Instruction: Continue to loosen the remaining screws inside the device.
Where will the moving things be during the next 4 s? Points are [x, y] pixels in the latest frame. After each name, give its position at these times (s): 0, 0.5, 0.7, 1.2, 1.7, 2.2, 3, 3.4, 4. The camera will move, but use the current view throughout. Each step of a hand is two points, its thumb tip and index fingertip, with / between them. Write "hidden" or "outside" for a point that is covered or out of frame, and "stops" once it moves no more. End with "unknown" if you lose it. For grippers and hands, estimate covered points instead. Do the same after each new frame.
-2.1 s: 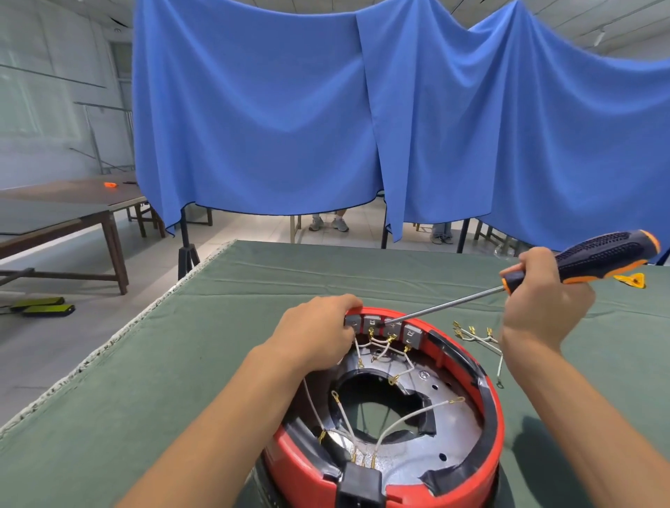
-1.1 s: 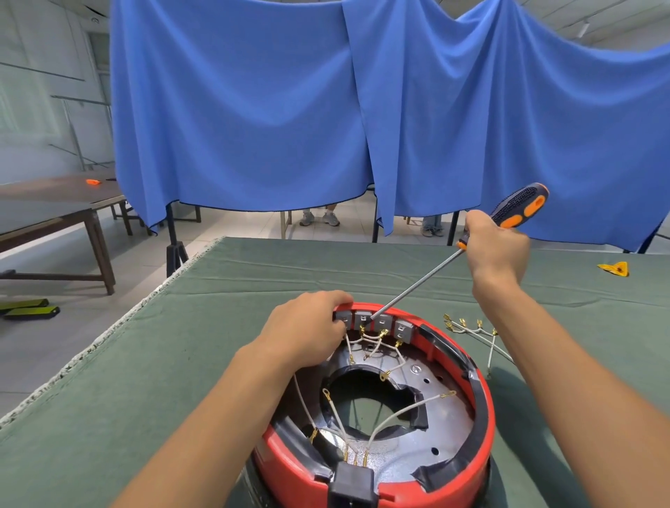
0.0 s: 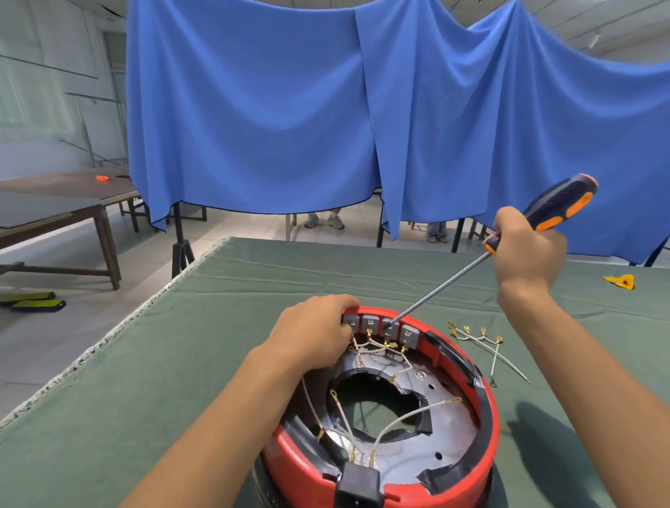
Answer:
black and orange screwdriver: [500, 240] [515, 265] [505, 262] [496, 270] [495, 251] [487, 266] [497, 268] [502, 258] [495, 256]
right hand: [498, 220]/[485, 230] [517, 240]/[500, 257] [506, 242]/[499, 260] [503, 248]/[498, 260] [494, 233]/[486, 252] [491, 240]/[491, 255] [502, 244]/[489, 263] [509, 233]/[503, 251] [497, 236]/[492, 251]

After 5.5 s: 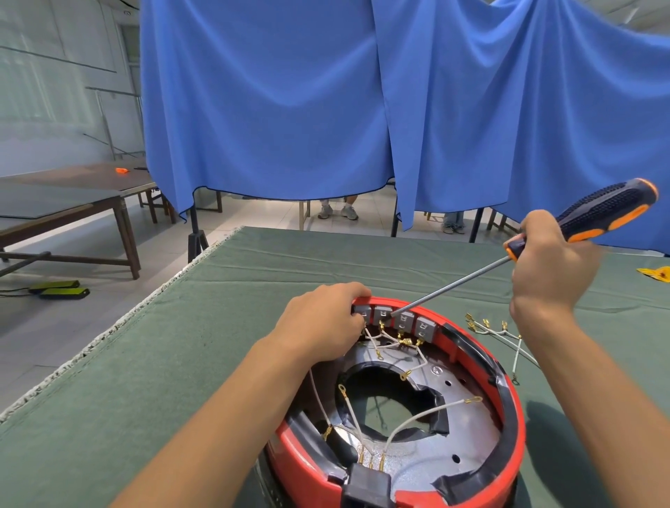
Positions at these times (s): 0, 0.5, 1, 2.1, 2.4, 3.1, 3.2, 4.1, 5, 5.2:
black and orange screwdriver: [522, 244] [501, 256] [521, 245] [507, 229] [491, 208] [522, 239] [521, 245] [489, 274] [482, 279] [481, 276]
white wire with brass terminals: [392, 346] [392, 346] [392, 346] [392, 346] [392, 346] [392, 346] [392, 346] [392, 346] [407, 393] [387, 340]
left hand: [358, 306]/[373, 282] [357, 306]/[371, 283] [358, 307]/[373, 282] [358, 306]/[373, 282] [356, 307]/[371, 284] [357, 305]/[370, 281] [357, 298]/[366, 285] [406, 357]/[417, 340] [402, 367]/[402, 369] [378, 319]/[381, 322]
right hand: [530, 218]/[530, 234] [506, 232]/[508, 248] [526, 223]/[523, 239] [505, 209]/[506, 235] [486, 189]/[493, 213] [523, 216]/[511, 230] [525, 220]/[520, 233] [503, 242]/[483, 264] [496, 249]/[477, 269] [492, 241]/[479, 268]

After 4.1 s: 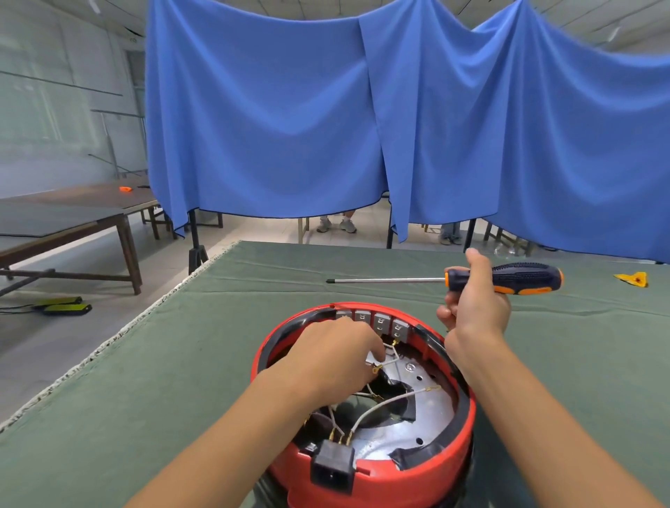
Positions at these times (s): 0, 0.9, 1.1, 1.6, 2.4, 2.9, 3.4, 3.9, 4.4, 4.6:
black and orange screwdriver: [456, 279] [450, 284] [448, 281] [448, 270] [429, 272] [496, 294] [504, 270] [503, 254] [475, 277] [482, 273]
round red cooker base: [364, 406] [364, 406] [364, 406] [364, 406] [364, 406] [359, 395] [359, 397] [358, 394] [362, 390] [364, 391]
white wire with brass terminals: [367, 394] [376, 384] [358, 338] [351, 350] [388, 288] [472, 313] [459, 332] stops
left hand: [381, 355]/[392, 340] [376, 363]/[374, 364] [354, 320]/[356, 322] [380, 327]/[380, 333] [376, 261]/[374, 266] [344, 296]/[363, 290] [345, 290]/[366, 293] [333, 303]/[339, 305] [329, 303]/[347, 291] [329, 304]/[347, 292]
right hand: [467, 250]/[452, 270] [461, 256]/[447, 275] [456, 249]/[447, 273] [423, 247]/[426, 249] [390, 276]/[406, 259] [474, 306]/[478, 292] [501, 240]/[484, 255] [502, 232]/[494, 251] [475, 253]/[463, 272] [485, 248]/[475, 268]

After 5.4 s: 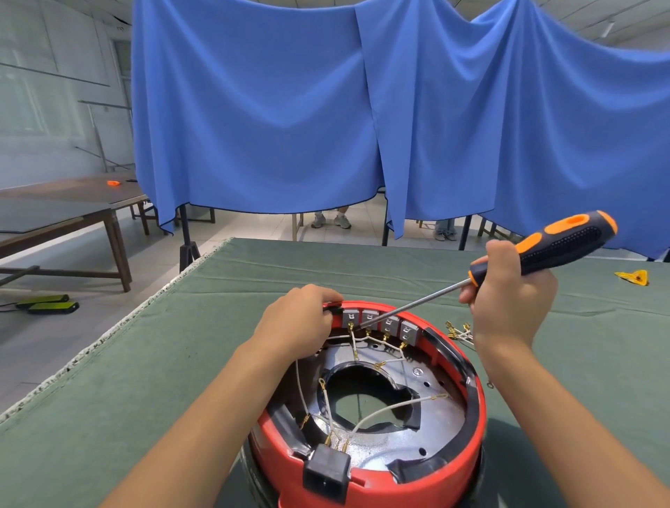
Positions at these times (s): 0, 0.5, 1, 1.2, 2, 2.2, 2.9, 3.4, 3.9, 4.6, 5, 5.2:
black and orange screwdriver: [485, 272] [482, 272] [484, 270] [483, 267] [476, 262] [477, 261] [470, 253] [437, 219] [494, 271] [464, 278] [452, 283] [439, 284]
white wire with brass terminals: [353, 338] [353, 338] [353, 338] [353, 338] [353, 338] [353, 338] [353, 338] [353, 338] [353, 338] [346, 392] [353, 377] [356, 370]
left hand: [325, 307]/[347, 295] [326, 308]/[348, 295] [326, 308]/[349, 296] [328, 307]/[350, 294] [326, 309]/[350, 296] [327, 309]/[350, 295] [328, 309]/[350, 297] [330, 312]/[353, 300] [335, 302]/[341, 298] [361, 362]/[345, 357] [351, 362]/[348, 365] [367, 340]/[360, 349]
right hand: [489, 246]/[476, 267] [485, 249]/[472, 269] [489, 246]/[477, 265] [487, 245]/[477, 264] [480, 237]/[467, 260] [481, 236]/[470, 258] [470, 230]/[470, 254] [439, 191]/[440, 211] [502, 249]/[491, 267] [439, 262]/[444, 256] [423, 271]/[426, 272] [410, 287]/[416, 260]

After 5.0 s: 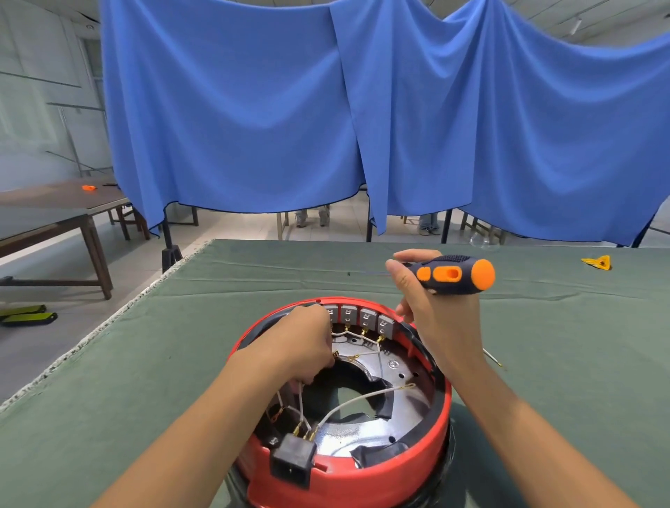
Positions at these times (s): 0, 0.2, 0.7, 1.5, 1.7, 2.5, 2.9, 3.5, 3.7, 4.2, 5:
black and orange screwdriver: [419, 272] [407, 274] [376, 288] [466, 291] [470, 279] [462, 264] [450, 269] [440, 269] [439, 268] [435, 239] [442, 251]
round red cooker base: [340, 402] [340, 402] [340, 402] [347, 387] [348, 380] [312, 373] [315, 373] [341, 379] stops
white wire with brass terminals: [330, 367] [333, 361] [355, 306] [441, 302] [429, 313] stops
left hand: [329, 354]/[326, 357] [343, 332]/[336, 340] [350, 286]/[342, 286] [347, 315]/[370, 288] [354, 314]/[364, 294] [306, 306]/[306, 290] [316, 300]/[331, 276] [313, 299]/[337, 285] [308, 299]/[336, 277] [307, 308]/[339, 273] [307, 301]/[336, 275]
right hand: [392, 263]/[395, 263] [379, 278]/[385, 252] [354, 297]/[350, 285] [446, 293]/[449, 293] [447, 261]/[451, 272] [452, 255]/[462, 274] [442, 257]/[448, 274] [433, 256]/[439, 271] [434, 253]/[443, 270] [431, 224]/[434, 243] [436, 239]/[454, 256]

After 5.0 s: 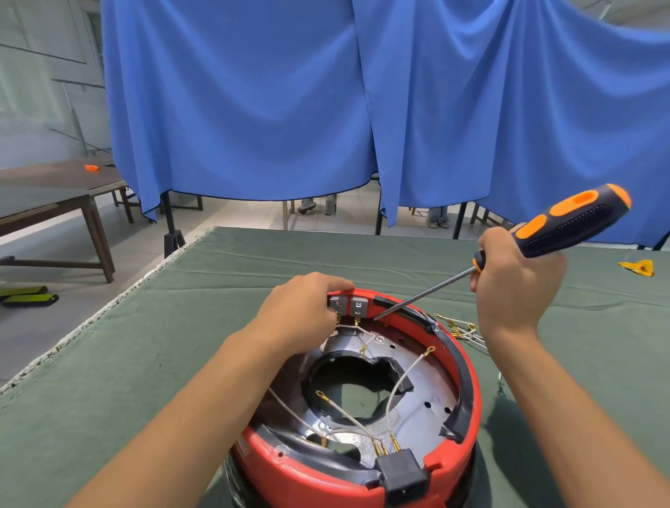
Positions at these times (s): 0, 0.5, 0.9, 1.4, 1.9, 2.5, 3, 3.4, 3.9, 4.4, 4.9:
black and orange screwdriver: [492, 256] [491, 250] [487, 247] [488, 250] [481, 245] [484, 237] [469, 222] [495, 215] [480, 241] [468, 226] [473, 234]
right hand: [484, 241]/[508, 263] [485, 234]/[507, 258] [482, 232]/[496, 258] [486, 235]/[499, 252] [475, 228]/[505, 251] [480, 221]/[491, 238] [465, 210]/[472, 223] [490, 195]/[509, 213] [474, 221]/[500, 243] [469, 206]/[488, 218] [471, 215]/[501, 236]

